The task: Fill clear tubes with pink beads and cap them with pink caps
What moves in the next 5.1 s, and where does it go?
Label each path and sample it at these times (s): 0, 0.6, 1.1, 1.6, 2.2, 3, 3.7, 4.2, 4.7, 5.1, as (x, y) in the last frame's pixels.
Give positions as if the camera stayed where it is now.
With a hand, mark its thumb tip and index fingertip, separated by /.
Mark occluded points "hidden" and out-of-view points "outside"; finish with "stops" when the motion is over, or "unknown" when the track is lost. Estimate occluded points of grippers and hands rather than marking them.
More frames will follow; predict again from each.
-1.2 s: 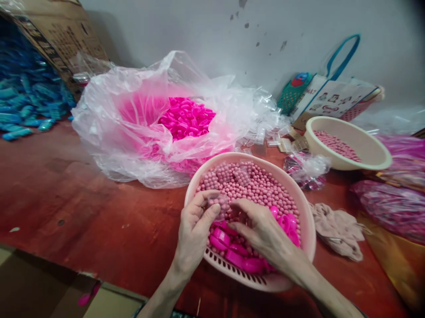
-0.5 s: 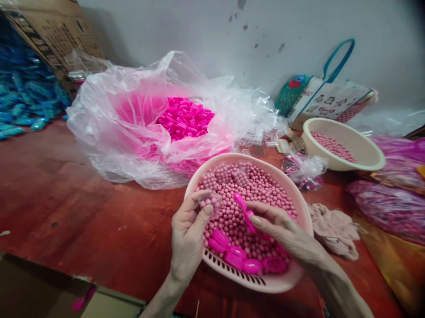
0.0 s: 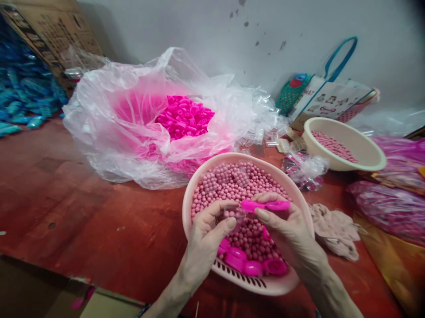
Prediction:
clear tube of pink beads: (234, 218) (237, 227) (231, 229) (232, 233) (237, 230) (229, 231) (229, 230) hidden hidden hidden
pink hinged cap: (263, 206) (255, 215) (247, 219) (235, 218) (247, 217) (229, 214) (231, 212) hidden hidden hidden
clear tube of pink beads: (240, 175) (240, 175) (240, 175) (240, 175) (240, 175) (240, 175) (240, 175) (242, 175) (243, 188) (240, 222)
left hand: (237, 219)/(240, 205) (242, 222)/(247, 208) (234, 214)/(236, 198) (236, 220)/(241, 209) (240, 221)/(236, 195) (230, 213)/(232, 205) (236, 218)/(236, 205) unknown
right hand: (256, 212)/(259, 203) (251, 217)/(250, 213) (242, 233)/(240, 214) (229, 248)/(247, 214) (258, 214)/(258, 205) (231, 234)/(223, 219) (213, 241)/(230, 222) (250, 177)/(241, 167) (250, 184)/(250, 189) (267, 220)/(257, 216)

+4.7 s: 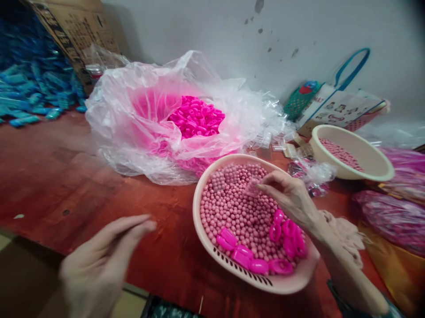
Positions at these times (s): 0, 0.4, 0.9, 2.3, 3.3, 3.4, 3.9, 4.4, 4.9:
clear tube of pink beads: (252, 188) (252, 220) (252, 219) (241, 220) (243, 220) (243, 224) (240, 226) (243, 223) (241, 237)
pink hinged cap: (276, 226) (276, 226) (258, 208) (246, 209) (247, 210) (246, 211) (240, 210) (245, 210) (241, 219)
left hand: (143, 230)/(137, 220) (256, 222)/(259, 215) (254, 222)/(258, 217) (244, 219)/(246, 214) (245, 218)/(246, 197) (246, 218)/(246, 197) (244, 215)/(244, 198) (243, 217)/(240, 192) (244, 221)/(248, 212)
right hand: (260, 185)/(259, 189) (277, 220)/(267, 216) (273, 210)/(270, 214) (265, 222)/(252, 209) (243, 239)/(249, 208) (236, 243)/(244, 214) (236, 236)/(237, 214) (247, 230)/(245, 202) (245, 234)/(244, 234)

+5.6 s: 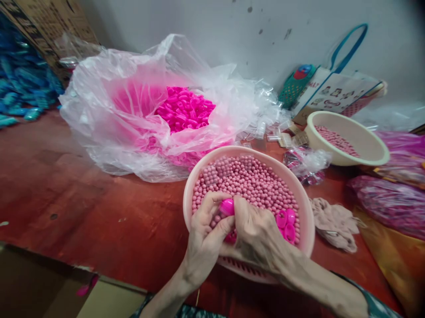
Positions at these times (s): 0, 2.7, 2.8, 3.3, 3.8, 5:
clear tube of pink beads: (211, 176) (211, 176) (211, 176) (215, 176) (242, 212) (245, 214)
pink hinged cap: hidden (275, 227) (273, 226) (267, 220) (269, 227) (260, 207)
right hand: (218, 227)/(230, 221) (280, 220)/(274, 211) (279, 218)/(274, 213) (271, 219)/(278, 215) (273, 219)/(271, 205) (256, 214)/(253, 201)

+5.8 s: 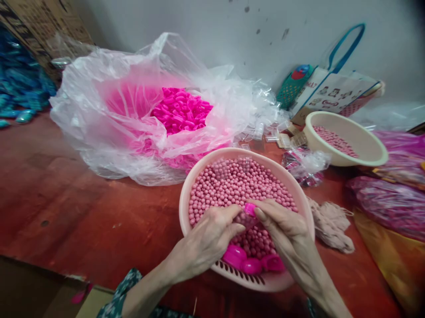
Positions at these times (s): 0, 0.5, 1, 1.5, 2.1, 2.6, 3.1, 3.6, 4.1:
clear tube of pink beads: (244, 220) (239, 223) (237, 223) (232, 219) (229, 219) (226, 214) (229, 215) (232, 216) (228, 218)
pink hinged cap: (251, 210) (246, 211) (242, 211) (236, 204) (237, 202) (234, 199) (237, 201) (238, 201) (233, 201)
left hand: (238, 231)/(241, 208) (241, 225)/(236, 236) (240, 221)/(243, 231) (236, 215)/(236, 221) (233, 207)/(234, 218) (231, 204)/(234, 215) (232, 204)/(234, 213) (237, 209)/(239, 192) (234, 208)/(237, 192)
right hand: (257, 214)/(242, 207) (256, 222)/(245, 200) (230, 237)/(244, 200) (227, 229)/(232, 198) (259, 220)/(245, 197) (246, 217)/(243, 196) (249, 222)/(240, 200) (225, 231)/(238, 209) (224, 227)/(236, 210)

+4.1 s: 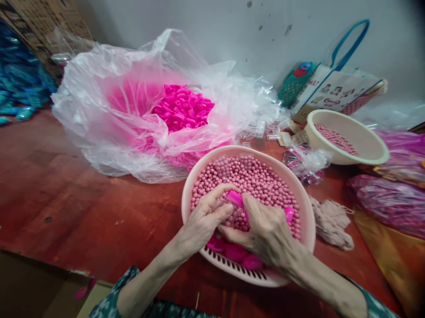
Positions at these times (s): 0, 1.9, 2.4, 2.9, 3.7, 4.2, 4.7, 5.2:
clear tube of pink beads: (224, 167) (224, 167) (224, 167) (224, 167) (229, 167) (254, 220) (253, 215) (249, 222)
pink hinged cap: (288, 215) (288, 215) (288, 215) (292, 230) (303, 227) (287, 220) (304, 215) (275, 218)
right hand: (228, 224)/(239, 207) (325, 224)/(329, 216) unknown

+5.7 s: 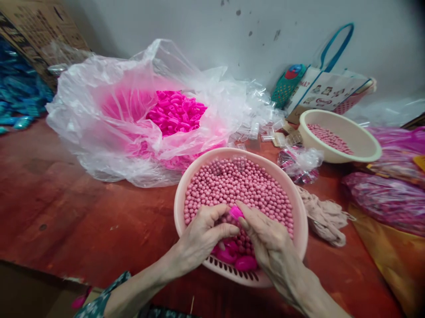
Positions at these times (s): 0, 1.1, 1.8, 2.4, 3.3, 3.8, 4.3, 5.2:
pink hinged cap: (236, 213) (239, 215) (241, 221) (238, 216) (233, 208) (232, 205) (228, 204) (235, 213)
left hand: (240, 229)/(236, 233) (239, 225)/(237, 229) (242, 233)/(241, 236) (237, 223)/(235, 228) (227, 213)/(233, 201) (221, 206)/(224, 194) (218, 206)/(222, 195) (227, 214)/(233, 202)
right hand: (247, 225)/(234, 205) (254, 227)/(233, 206) (249, 233)/(237, 208) (245, 228)/(237, 201) (218, 225)/(237, 224) (215, 225)/(232, 219) (212, 226)/(226, 218) (239, 223)/(236, 204)

